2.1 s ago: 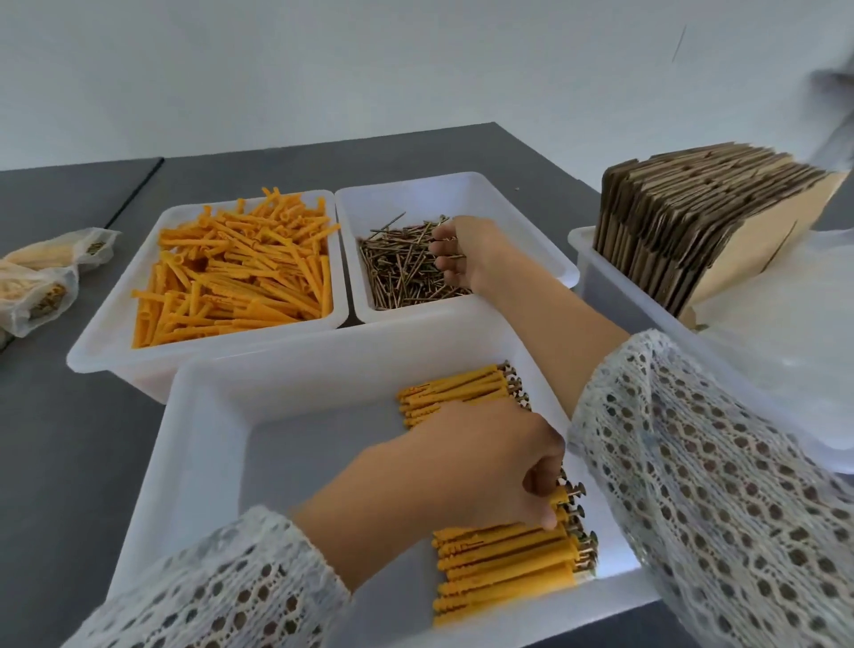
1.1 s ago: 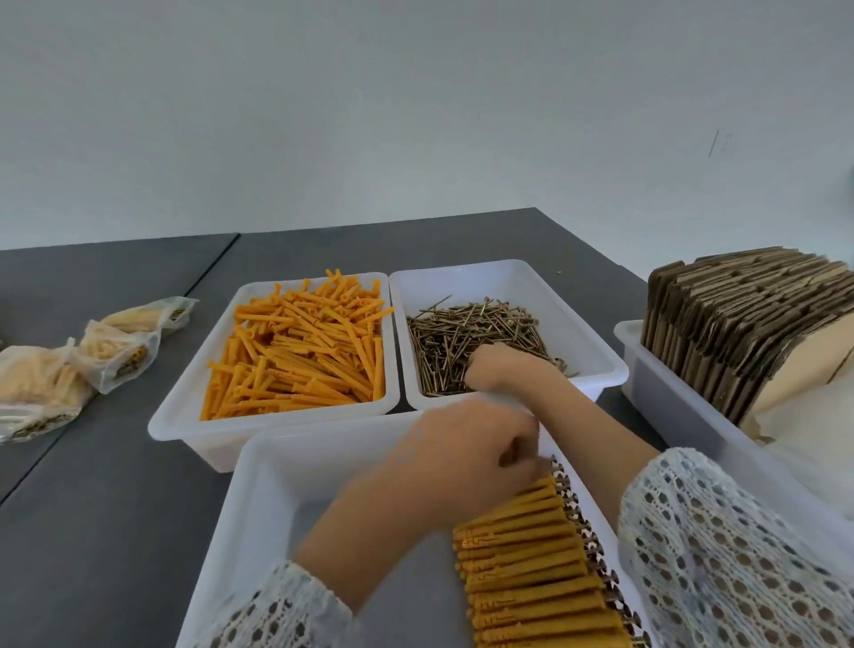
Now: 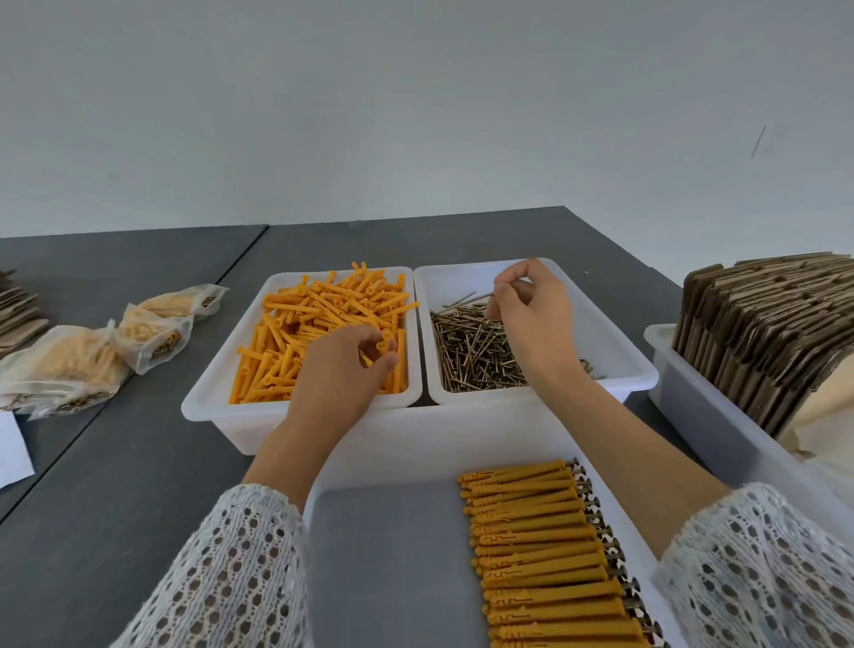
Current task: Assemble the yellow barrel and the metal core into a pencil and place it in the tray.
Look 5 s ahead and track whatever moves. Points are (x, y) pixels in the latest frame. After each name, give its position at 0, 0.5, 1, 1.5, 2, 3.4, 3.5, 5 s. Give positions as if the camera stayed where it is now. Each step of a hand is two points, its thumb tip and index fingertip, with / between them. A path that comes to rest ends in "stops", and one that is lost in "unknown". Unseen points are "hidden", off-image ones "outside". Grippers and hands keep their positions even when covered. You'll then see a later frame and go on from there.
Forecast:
yellow plastic barrel: (370, 350) (388, 353) (397, 348) (456, 356) (625, 610) hidden hidden hidden
metal core screw: (499, 293) (428, 321) (418, 321) (454, 311) (656, 605) hidden hidden hidden
left hand: (395, 350)/(393, 347) (408, 348)/(406, 342) (410, 343)/(413, 335) (463, 318)/(460, 332) (666, 635)/(607, 614) (359, 367)/(366, 384) (359, 367)/(365, 381) (428, 334)/(419, 353)
right hand: (508, 288)/(497, 285) (458, 288)/(447, 301) (416, 313)/(404, 302) (519, 313)/(498, 295) (551, 323)/(532, 314) (465, 378)/(483, 383) (470, 379)/(483, 384) (467, 293)/(466, 287)

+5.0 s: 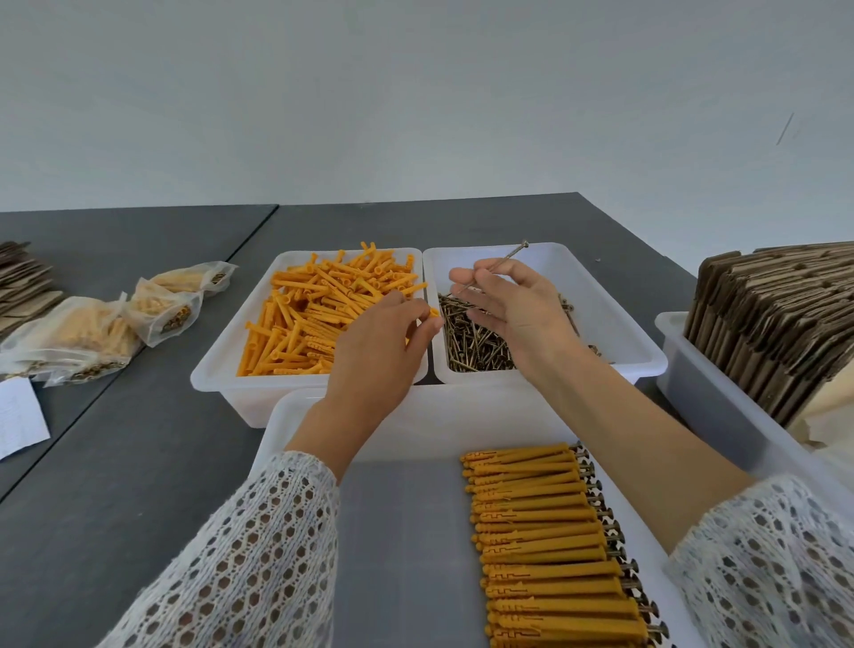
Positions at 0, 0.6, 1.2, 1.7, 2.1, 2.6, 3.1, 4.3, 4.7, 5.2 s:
yellow plastic barrel: (430, 315) (431, 315) (499, 398) (629, 610) (606, 635) (603, 635) hidden hidden hidden hidden
metal core screw: (502, 261) (473, 271) (546, 329) (667, 608) (667, 639) (660, 635) hidden hidden hidden hidden
yellow plastic barrel: hidden hidden hidden hidden hidden hidden hidden (387, 337) (397, 327) (424, 321)
metal core screw: hidden hidden hidden hidden hidden hidden hidden hidden (477, 286) (459, 275)
left hand: (436, 314)/(426, 332) (436, 312)/(429, 328) (543, 341)/(539, 373) (676, 635)/(622, 596) outside/(620, 625) (652, 647)/(607, 610) (648, 645)/(582, 586) (385, 343)/(396, 331) (420, 329)/(410, 313) (429, 325)/(433, 323)
right hand: (477, 273)/(475, 267) (464, 279)/(446, 286) (557, 294)/(539, 298) (554, 307)/(534, 298) (550, 308)/(532, 299) (543, 309)/(524, 302) (531, 300)/(518, 302) (496, 335)/(507, 349) (489, 276)/(474, 292) (483, 274)/(483, 272)

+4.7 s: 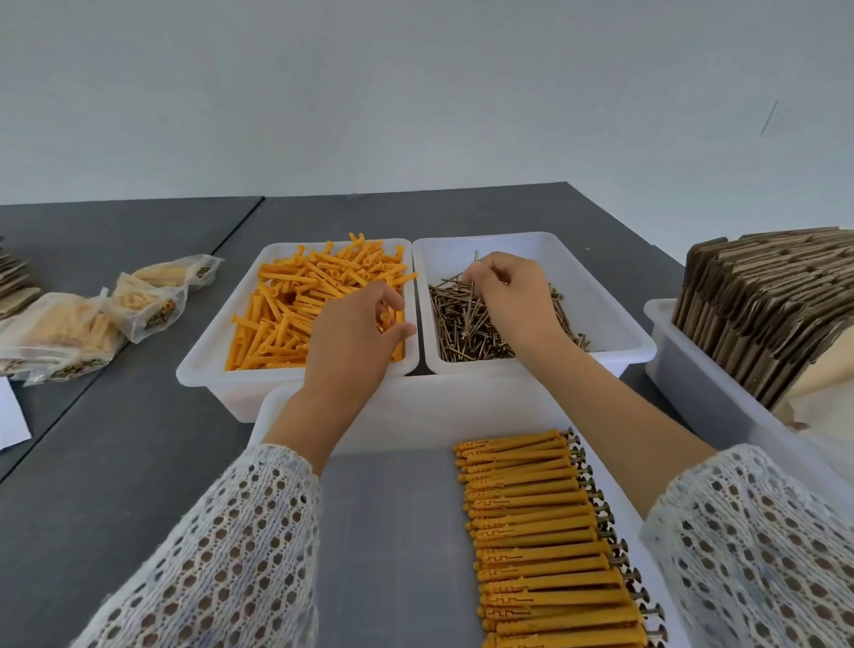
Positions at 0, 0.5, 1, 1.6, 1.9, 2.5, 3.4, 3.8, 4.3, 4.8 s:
yellow plastic barrel: (387, 318) (415, 312) (431, 309) (431, 308) (423, 303) (419, 295) (403, 282) (534, 423) (563, 487) (559, 493)
metal core screw: (467, 275) (449, 264) (441, 263) (463, 256) (455, 258) (447, 263) (421, 261) (577, 411) (601, 484) (597, 493)
left hand: (411, 320)/(401, 304) (420, 315)/(423, 313) (437, 311)/(439, 311) (436, 309)/(436, 312) (427, 305)/(428, 311) (422, 296)/(424, 298) (414, 274)/(418, 279) (576, 416)/(561, 421) (605, 495)/(574, 477) (576, 493)/(576, 491)
right hand: (479, 265)/(465, 281) (473, 263)/(473, 261) (438, 275)/(425, 256) (453, 267)/(445, 254) (443, 275)/(434, 265) (436, 283)/(417, 267) (463, 301)/(442, 270) (542, 297)/(519, 283) (538, 297)/(515, 284) (535, 297)/(512, 286)

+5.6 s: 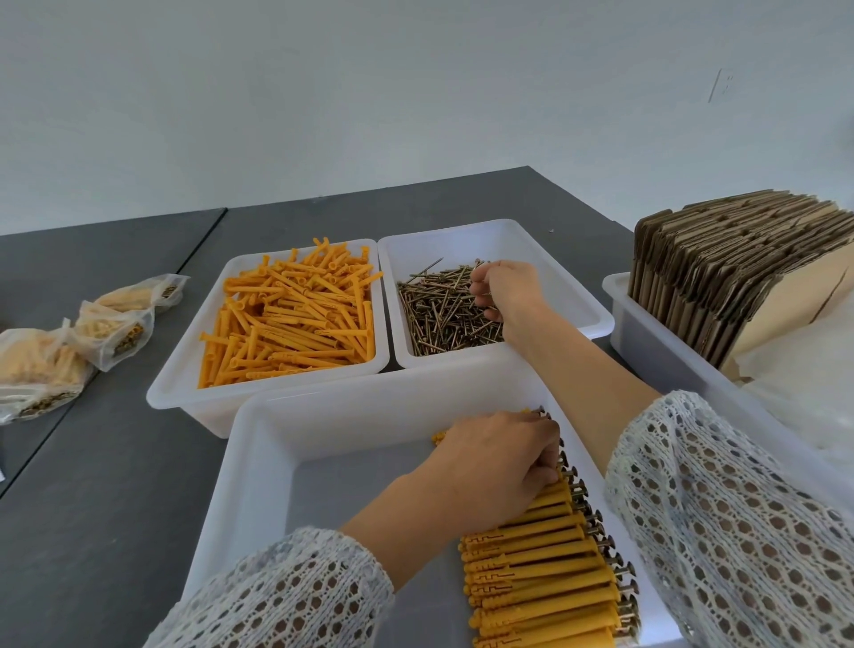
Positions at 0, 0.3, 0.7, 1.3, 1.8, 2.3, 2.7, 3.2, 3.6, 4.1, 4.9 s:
left hand: (556, 460)/(546, 459) (583, 484)/(519, 411) (605, 507)/(522, 412) (610, 506)/(529, 411) (621, 507)/(540, 413) (578, 626)/(547, 435) (594, 617)/(552, 427) (586, 584)/(540, 417) (593, 540)/(545, 418) (312, 311)/(322, 313) (323, 322)/(337, 306)
right hand: (495, 283)/(471, 278) (495, 283)/(471, 279) (492, 285)/(469, 280) (490, 286)/(468, 283) (488, 287)/(466, 286) (485, 291)/(466, 290) (486, 287)/(463, 289) (485, 285)/(464, 289) (482, 290)/(462, 289) (479, 292)/(461, 296) (440, 308)/(438, 316)

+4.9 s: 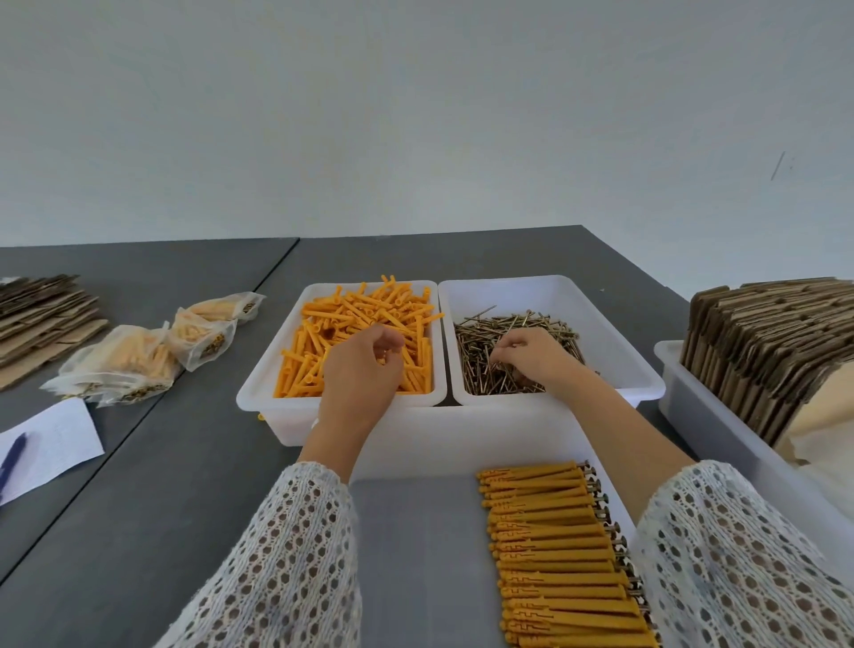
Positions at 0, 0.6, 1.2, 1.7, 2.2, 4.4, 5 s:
yellow plastic barrel: (387, 353) (408, 366) (427, 364) (430, 362) (507, 414) outside outside
metal core screw: hidden (473, 324) (455, 327) (449, 334) (542, 361) outside outside
left hand: (390, 352)/(405, 340) (428, 355)/(425, 377) (439, 358)/(430, 379) (441, 359)/(430, 376) (537, 383)/(522, 407) outside/(625, 646) unknown
right hand: (494, 352)/(492, 359) (495, 301)/(478, 315) (461, 313)/(455, 333) (446, 324)/(446, 341) (552, 329)/(537, 330) (543, 340)/(527, 337) (542, 340)/(526, 338)

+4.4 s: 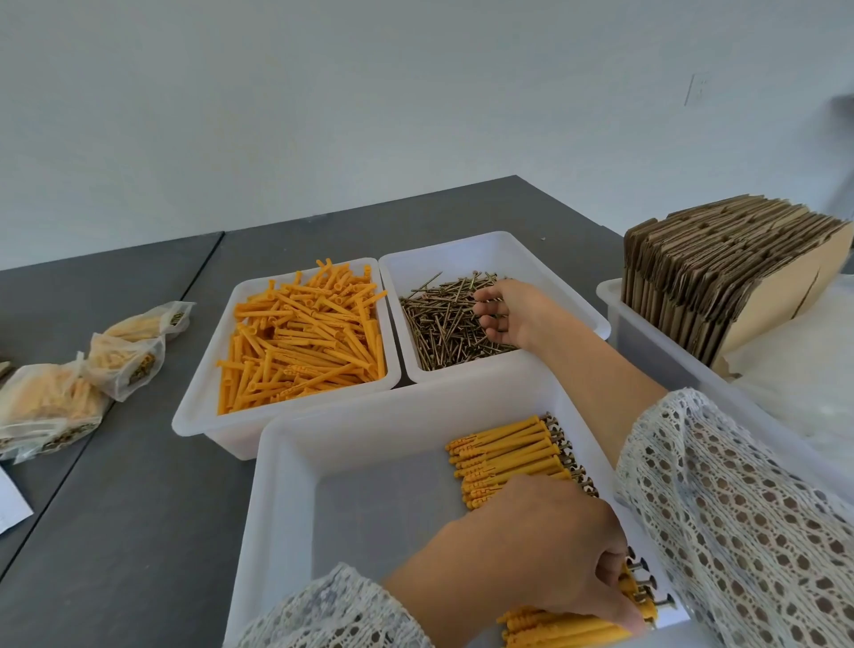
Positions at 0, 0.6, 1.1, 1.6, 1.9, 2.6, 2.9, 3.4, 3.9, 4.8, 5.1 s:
yellow plastic barrel: (587, 617) (582, 592) (578, 573) hidden hidden hidden hidden hidden hidden hidden hidden
metal core screw: (662, 603) (641, 573) (625, 552) hidden hidden hidden hidden hidden hidden hidden hidden
yellow plastic barrel: hidden hidden hidden hidden hidden (345, 341) (366, 344) (369, 340) (335, 315) (432, 351) (419, 382)
metal core screw: hidden hidden hidden hidden hidden hidden hidden hidden (469, 309) (457, 308) (441, 315)
right hand: (490, 300)/(474, 300) (489, 301)/(473, 301) (488, 300)/(472, 301) (485, 303)/(470, 308) (454, 348)/(463, 346) (461, 345)/(447, 345) (437, 360)/(439, 369) (451, 308)/(449, 321) (478, 297)/(458, 297) (462, 288)/(473, 273) (447, 280)/(445, 307)

